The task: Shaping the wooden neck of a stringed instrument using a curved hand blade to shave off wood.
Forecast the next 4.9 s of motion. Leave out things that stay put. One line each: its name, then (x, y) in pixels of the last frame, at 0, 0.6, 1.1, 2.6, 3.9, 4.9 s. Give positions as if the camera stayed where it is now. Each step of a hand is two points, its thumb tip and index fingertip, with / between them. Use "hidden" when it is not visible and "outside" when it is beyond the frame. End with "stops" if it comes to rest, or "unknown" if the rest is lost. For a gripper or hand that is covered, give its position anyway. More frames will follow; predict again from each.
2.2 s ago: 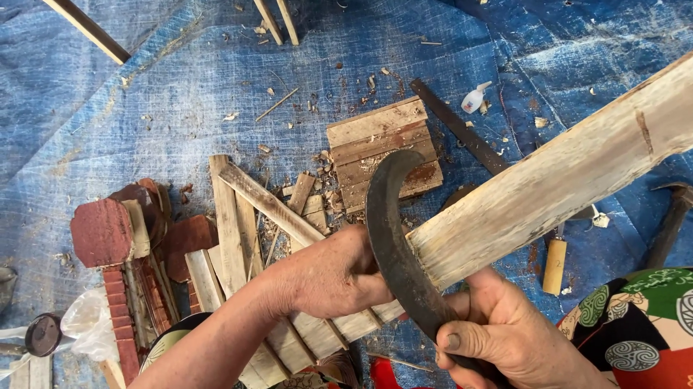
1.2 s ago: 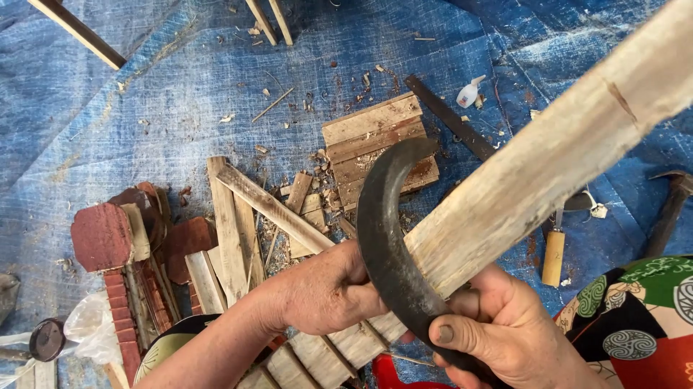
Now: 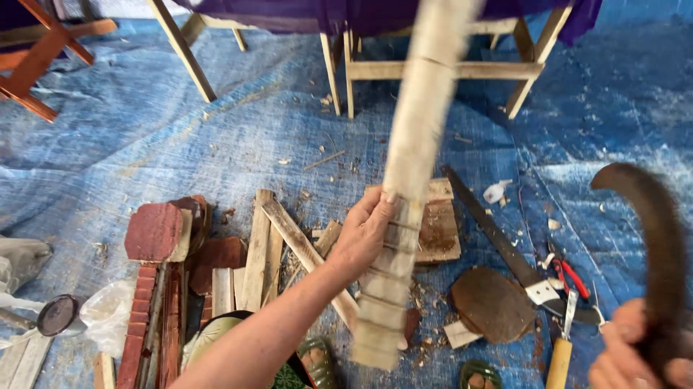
wooden instrument neck with frets: (409, 173) (396, 201) (426, 226) (478, 256) (461, 287) (459, 295)
curved hand blade: (663, 259) (529, 253) (536, 259) (522, 265) (462, 275) (461, 276)
left hand: (393, 196)/(405, 200) (427, 209)/(436, 209) (451, 244)/(452, 249) (469, 259)/(463, 247) (449, 288)/(452, 267) (456, 306)/(451, 264)
right hand: (672, 369)/(622, 331) (552, 346)/(490, 288) (565, 371)/(502, 335) (550, 313)/(505, 260) (480, 362)/(459, 315) (483, 363)/(469, 300)

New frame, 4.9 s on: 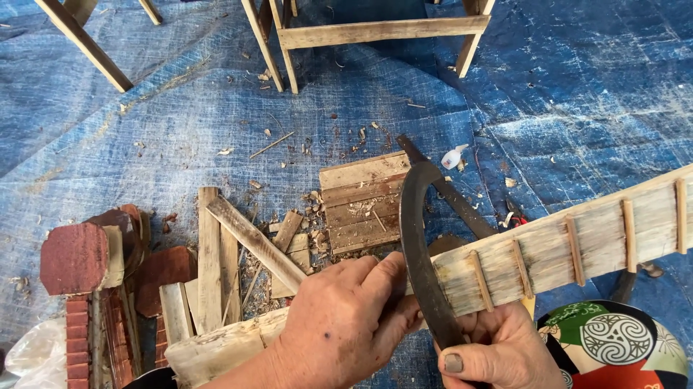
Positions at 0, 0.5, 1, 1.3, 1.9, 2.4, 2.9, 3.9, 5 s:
curved hand blade: (419, 263) (406, 265) (414, 264) (411, 264) (405, 263) (403, 272) stops
left hand: (415, 304)/(405, 257) (398, 306)/(397, 268) (413, 301)/(400, 262) (407, 303)/(395, 263) (407, 309)/(398, 261) (402, 305)/(403, 280) (401, 312)/(403, 282) (405, 305)/(398, 285) (407, 305)/(400, 279)
right hand: (449, 355)/(430, 286) (439, 357)/(417, 293) (443, 340)/(429, 298) (440, 341)/(424, 298) (433, 346)/(422, 303) (443, 372)/(421, 303) (441, 366)/(415, 322) (441, 363)/(418, 323) (442, 353)/(419, 301)

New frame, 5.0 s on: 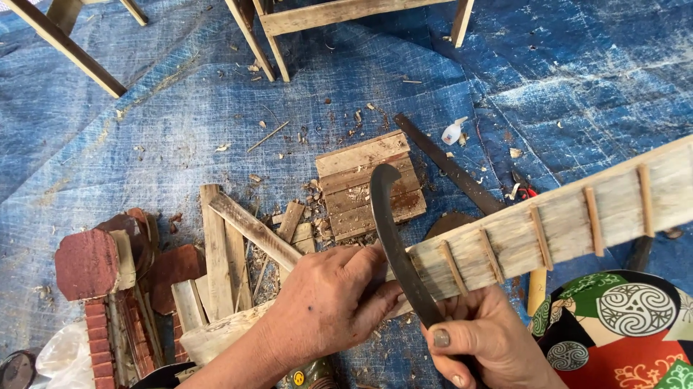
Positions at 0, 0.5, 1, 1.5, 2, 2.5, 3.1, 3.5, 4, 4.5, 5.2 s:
wooden instrument neck with frets: (395, 281) (400, 277) (395, 279) (398, 277) (394, 275) (394, 277) (396, 276) (378, 228) (287, 140) (349, 156) (442, 182)
curved hand blade: (396, 254) (397, 244) (400, 255) (395, 246) (395, 253) (396, 255) (393, 246) (414, 263) (488, 203) (408, 183) (489, 172)
left hand: (397, 287)/(388, 262) (407, 288)/(392, 236) (399, 290)/(388, 255) (402, 287)/(386, 247) (392, 275)/(378, 271) (394, 278)/(375, 278) (402, 288)/(384, 271) (376, 232)/(365, 234) (301, 155)/(295, 142) (346, 172)/(353, 171) (343, 203)/(403, 185)
right hand: (437, 332)/(413, 282) (426, 320)/(422, 284) (438, 336)/(417, 309) (421, 313)/(422, 274) (428, 331)/(415, 286) (430, 329)/(431, 328) (419, 308)/(418, 278) (453, 346)/(422, 290) (517, 271)/(502, 222) (447, 224)/(391, 195) (519, 203)/(473, 190)

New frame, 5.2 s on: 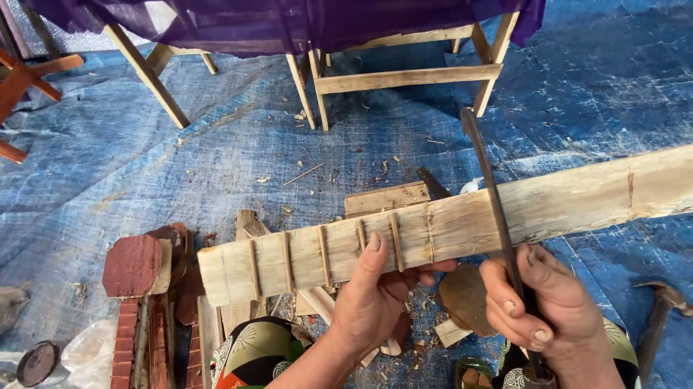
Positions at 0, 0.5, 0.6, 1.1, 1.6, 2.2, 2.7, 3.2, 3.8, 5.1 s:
wooden instrument neck with frets: (460, 226) (454, 210) (458, 211) (458, 217) (458, 219) (469, 218) (470, 218) (472, 222) (465, 218) (485, 228)
curved hand blade: (501, 221) (417, 225) (416, 225) (418, 229) (413, 227) (429, 216) (430, 221) (432, 224) (423, 215) (487, 222)
left hand: (375, 234)/(427, 226) (397, 245)/(422, 257) (397, 246)/(426, 256) (398, 252)/(430, 251) (399, 256)/(429, 252) (415, 265)/(445, 262) (412, 257)/(443, 252) (411, 260)/(441, 254) (417, 267)/(431, 255) (426, 272)/(441, 253)
right hand: (527, 250)/(487, 235) (453, 301)/(438, 219) (450, 304)/(441, 221) (447, 303)/(446, 226) (447, 300)/(438, 229) (457, 289)/(453, 225) (462, 291)/(450, 226) (465, 292)/(447, 232) (452, 276)/(438, 252) (542, 296)/(463, 250)

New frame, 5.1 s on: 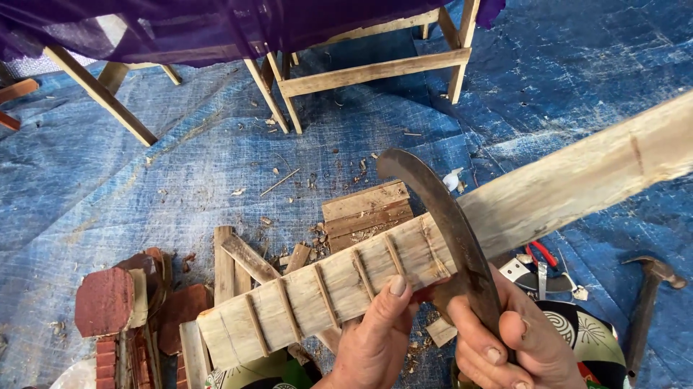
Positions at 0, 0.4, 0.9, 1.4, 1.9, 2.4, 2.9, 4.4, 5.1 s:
curved hand blade: (459, 232) (437, 242) (469, 231) (457, 236) (450, 233) (447, 233) (457, 234) (409, 254) (407, 245)
left hand: (401, 287)/(418, 262) (404, 287)/(432, 284) (402, 285)/(434, 283) (404, 280)/(436, 281) (402, 278)/(429, 282) (408, 289)/(425, 264) (400, 290)/(424, 283) (393, 289)/(416, 271) (403, 298)/(403, 266)
right hand: (519, 314)/(437, 261) (486, 323)/(434, 243) (523, 320)/(450, 284) (503, 320)/(443, 254) (500, 319)/(442, 248) (499, 315)/(449, 250) (509, 329)/(445, 261) (437, 343)/(424, 257) (439, 333)/(426, 263)

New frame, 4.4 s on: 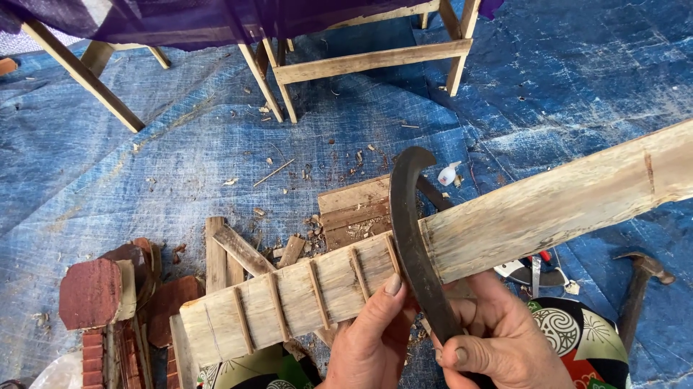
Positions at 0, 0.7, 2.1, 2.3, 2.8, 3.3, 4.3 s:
wooden instrument neck with frets: (457, 240) (458, 238) (474, 239) (472, 238) (468, 239) (470, 236) (355, 199)
curved hand blade: (412, 251) (410, 242) (431, 237) (430, 236) (429, 232) (486, 242) (548, 230)
left hand: (394, 287)/(417, 268) (404, 296)/(403, 263) (421, 295)/(433, 282) (422, 295)/(428, 273) (426, 305)/(415, 269) (416, 285)/(430, 280) (353, 207)/(356, 198)
right hand: (441, 343)/(427, 254) (442, 333)/(428, 260) (468, 326)/(447, 260) (467, 326)/(449, 259) (461, 315)/(447, 277) (524, 300)/(475, 289) (565, 322)/(524, 314)

